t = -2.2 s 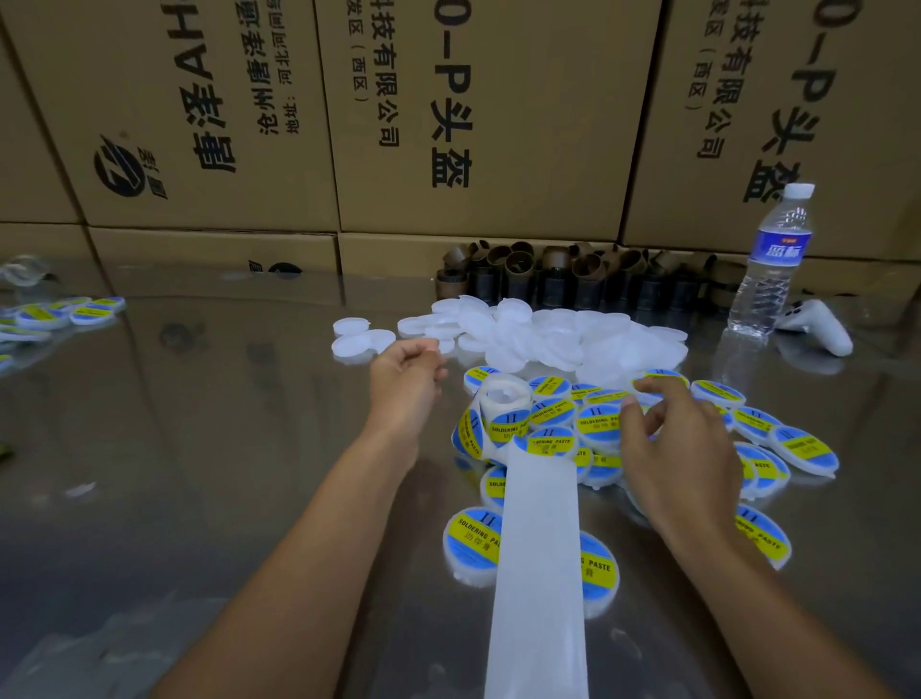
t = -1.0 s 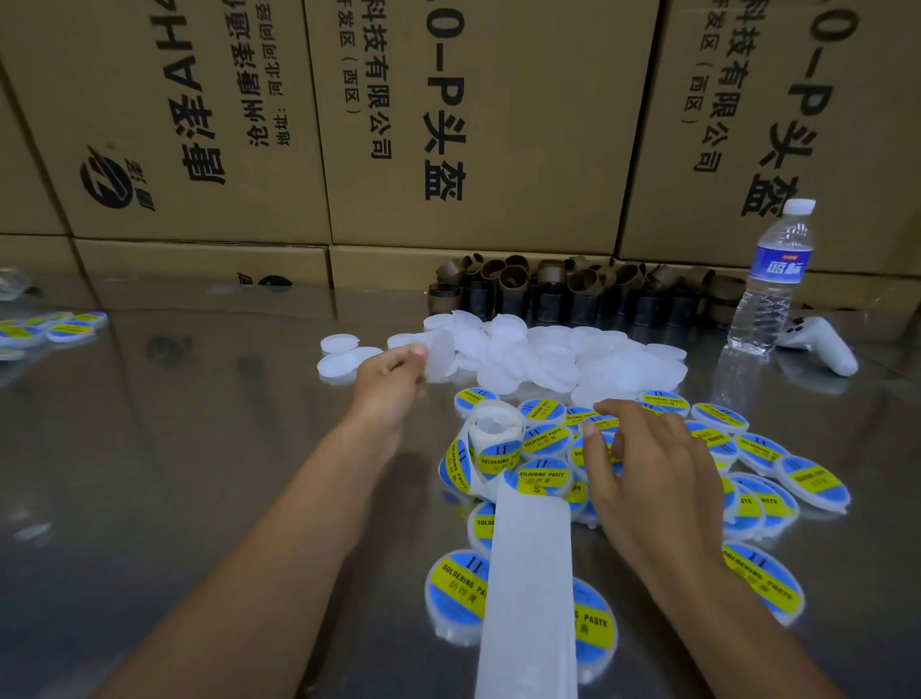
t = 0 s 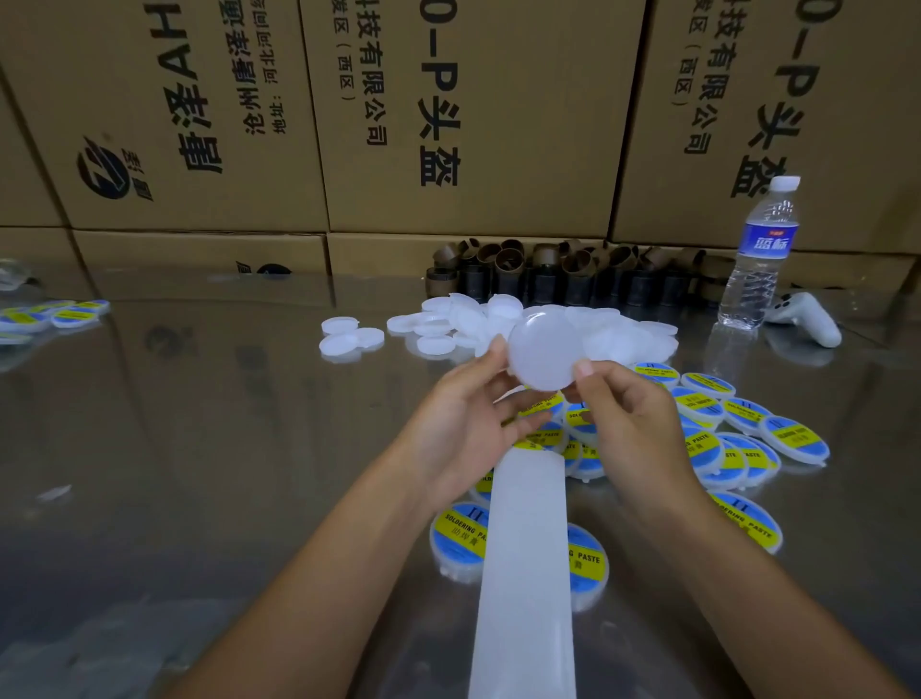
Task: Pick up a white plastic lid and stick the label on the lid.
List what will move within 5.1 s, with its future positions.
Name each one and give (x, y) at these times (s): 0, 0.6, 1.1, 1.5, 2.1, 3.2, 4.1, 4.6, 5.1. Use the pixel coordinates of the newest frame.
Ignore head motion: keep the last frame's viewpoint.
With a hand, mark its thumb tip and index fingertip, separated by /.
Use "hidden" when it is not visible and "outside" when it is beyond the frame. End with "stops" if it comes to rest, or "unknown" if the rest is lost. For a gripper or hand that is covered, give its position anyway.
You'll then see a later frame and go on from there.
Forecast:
white plastic lid: (545, 349) (460, 363) (438, 356) (435, 360) (410, 354) hidden hidden hidden hidden
label roll with white backing strip: (528, 497) (528, 497) (547, 532) (542, 513) (515, 480) hidden hidden (501, 479) (504, 473)
round blue and yellow label: (538, 440) (538, 440) (518, 434) (501, 430) (476, 423) hidden hidden (502, 417) (508, 407)
left hand: (509, 344)/(547, 344) (464, 320)/(476, 312) (441, 311)/(447, 300) (438, 318)/(444, 304) (407, 303)/(413, 298) unknown
right hand: (572, 357)/(552, 381) (516, 397)/(487, 403) (470, 419)/(475, 414) (492, 432)/(508, 423) (493, 330)/(475, 349) unknown

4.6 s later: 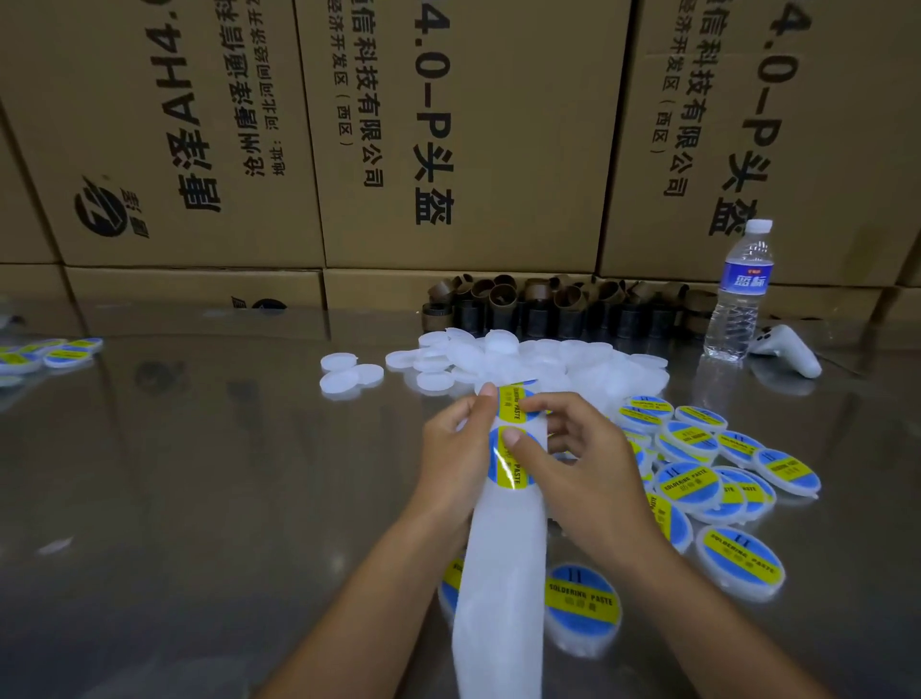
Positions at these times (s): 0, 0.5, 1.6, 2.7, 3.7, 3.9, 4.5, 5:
white plastic lid: hidden hidden hidden (490, 428) (520, 454) (521, 455) (528, 455) (549, 446)
label roll with white backing strip: (507, 519) (512, 514) (517, 521) (506, 552) (508, 560) (508, 561) (515, 562) (518, 563)
round blue and yellow label: (511, 460) (516, 449) (523, 414) (575, 396) (528, 457) (529, 458) (530, 454) (549, 445)
left hand: (493, 383)/(524, 408) (508, 406)/(524, 425) (506, 412)/(508, 432) (482, 387)/(507, 391) (512, 402)/(548, 413) (513, 402)/(548, 413) (514, 395)/(566, 413) (550, 476)/(588, 431)
right hand: (501, 430)/(513, 412) (519, 437)/(519, 415) (562, 411)/(529, 453) (576, 398)/(575, 365) (526, 447)/(509, 431) (526, 447)/(511, 430) (537, 445)/(510, 415) (561, 423)/(534, 403)

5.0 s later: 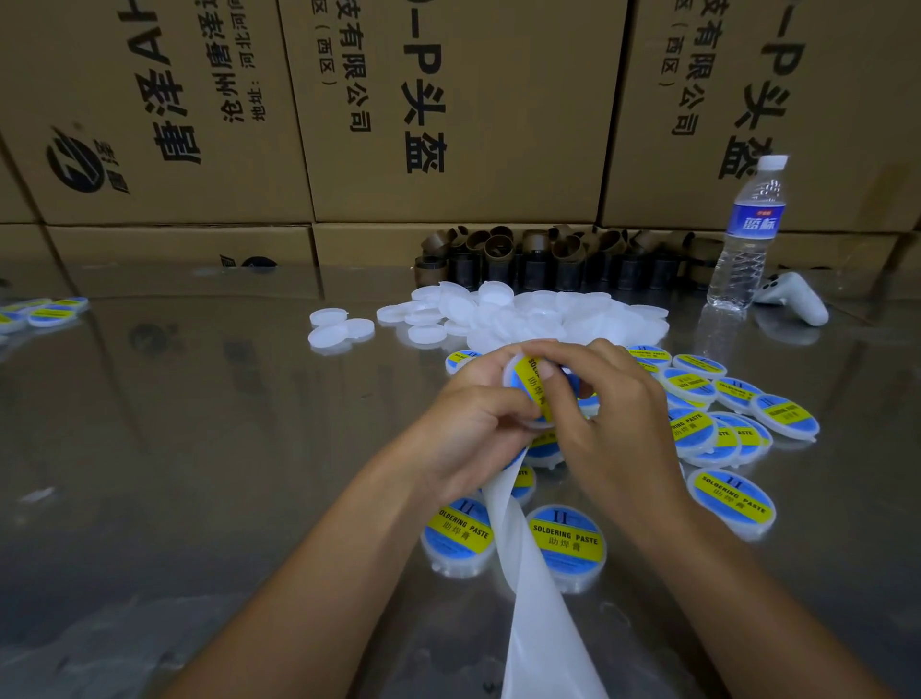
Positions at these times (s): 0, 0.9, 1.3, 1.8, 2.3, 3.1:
white plastic lid: (535, 388) (541, 389) (530, 372) (517, 369) (544, 367) (516, 359)
round blue and yellow label: (535, 386) (541, 389) (530, 372) (517, 369) (544, 367) (516, 359)
left hand: (537, 419)/(576, 371) (546, 406)/(568, 352) (545, 363)/(558, 325) (518, 332)/(538, 318) (540, 357)/(556, 358) (505, 325)/(526, 341)
right hand: (548, 363)/(521, 343) (531, 363)/(579, 322) (546, 346)/(546, 353) (519, 364)/(514, 372) (569, 334)/(544, 376) (522, 370)/(529, 345)

